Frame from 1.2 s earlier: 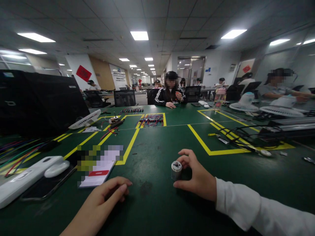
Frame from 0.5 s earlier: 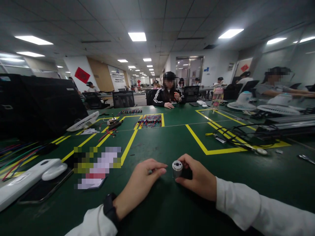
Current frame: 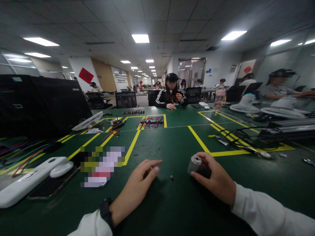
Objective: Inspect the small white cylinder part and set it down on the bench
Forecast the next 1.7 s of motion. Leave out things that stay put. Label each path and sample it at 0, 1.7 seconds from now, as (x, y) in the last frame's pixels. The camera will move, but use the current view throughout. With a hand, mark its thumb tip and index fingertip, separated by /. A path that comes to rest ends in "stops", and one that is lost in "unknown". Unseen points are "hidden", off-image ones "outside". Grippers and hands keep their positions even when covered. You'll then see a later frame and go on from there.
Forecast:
small silver-white cylinder: (194, 165) (271, 161)
right hand: (194, 173)/(194, 157) (182, 180)/(180, 180)

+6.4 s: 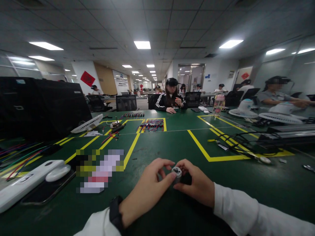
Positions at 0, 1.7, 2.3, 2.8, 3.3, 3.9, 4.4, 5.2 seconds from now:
small silver-white cylinder: (176, 175) (265, 167) (265, 167) (265, 167) (265, 167) (265, 167) (229, 170) (176, 174)
left hand: (175, 176)/(177, 169) (118, 181)/(119, 190) (116, 182)/(117, 190) (116, 181)/(119, 188) (115, 181)/(119, 188) (116, 182)/(119, 189) (118, 183)/(120, 189) (145, 183)/(145, 189)
right hand: (177, 188)/(176, 172) (245, 171)/(248, 153) (218, 156)/(215, 154) unknown

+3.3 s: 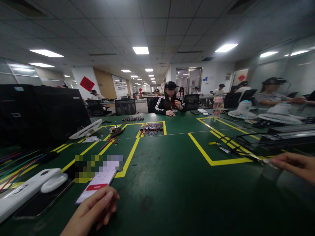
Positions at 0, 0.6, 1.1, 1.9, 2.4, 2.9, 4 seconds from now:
small silver-white cylinder: (271, 170) (271, 170) (233, 174) (178, 180) (180, 179) (185, 177) (271, 172)
left hand: (114, 190)/(119, 197) (115, 191)/(118, 198) (117, 192)/(119, 198) (146, 192)/(146, 197) (178, 172)/(181, 174) (176, 188)/(181, 185) (122, 195)/(125, 196)

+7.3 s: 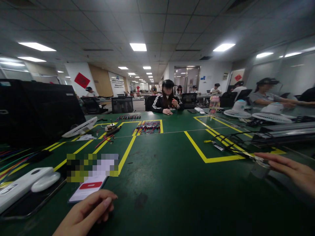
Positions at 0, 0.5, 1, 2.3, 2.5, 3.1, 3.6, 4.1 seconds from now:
small silver-white cylinder: (260, 169) (224, 164) (170, 179) (230, 160) (258, 165) stops
left hand: (112, 198)/(117, 198) (114, 196)/(119, 197) (127, 189)/(130, 188) (116, 180)/(122, 182) (95, 192)/(95, 204) (103, 195)/(104, 211) (103, 195)/(105, 208) (104, 194)/(105, 207)
right hand: (269, 162)/(260, 155) (227, 171)/(229, 159) (171, 189)/(171, 166) (228, 164)/(232, 153) (254, 166)/(261, 156) (204, 157)/(201, 154) unknown

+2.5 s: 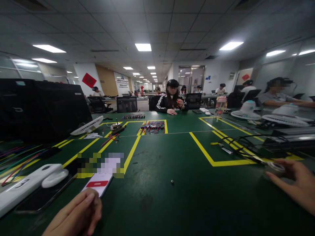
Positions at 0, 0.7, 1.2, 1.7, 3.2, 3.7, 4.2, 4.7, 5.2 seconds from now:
small silver-white cylinder: (272, 172) (274, 175) (274, 175) (274, 175) (177, 178) (184, 178) (242, 168) (270, 173) (270, 173)
left hand: (102, 192)/(102, 204) (110, 196)/(111, 211) (110, 195)/(112, 208) (111, 195)/(111, 208) (173, 175)/(175, 165) (173, 184)/(178, 180) (116, 183)/(130, 170) (108, 189)/(117, 184) (110, 190)/(118, 187)
right hand: (267, 172)/(275, 161) (213, 161)/(209, 158) unknown

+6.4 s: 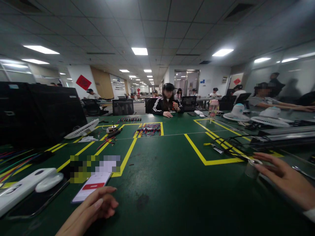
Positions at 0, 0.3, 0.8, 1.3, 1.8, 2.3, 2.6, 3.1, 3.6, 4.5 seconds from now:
small silver-white cylinder: (253, 168) (249, 168) (172, 178) (172, 178) (174, 178) (212, 165) (256, 171) stops
left hand: (106, 193)/(114, 190) (107, 193)/(114, 190) (105, 195)/(114, 191) (159, 181)/(162, 173) (165, 181)/(169, 179) (141, 181)/(146, 176) (114, 193)/(119, 193) (116, 192)/(121, 193) (118, 196)/(123, 196) (118, 199)/(122, 200)
right hand: (257, 167)/(255, 156) (249, 169)/(252, 160) (176, 185)/(172, 174) (173, 187)/(174, 167) (175, 187)/(174, 170) (210, 168)/(212, 157) (252, 171)/(257, 161) (171, 190)/(168, 180) (241, 158)/(243, 155) unknown

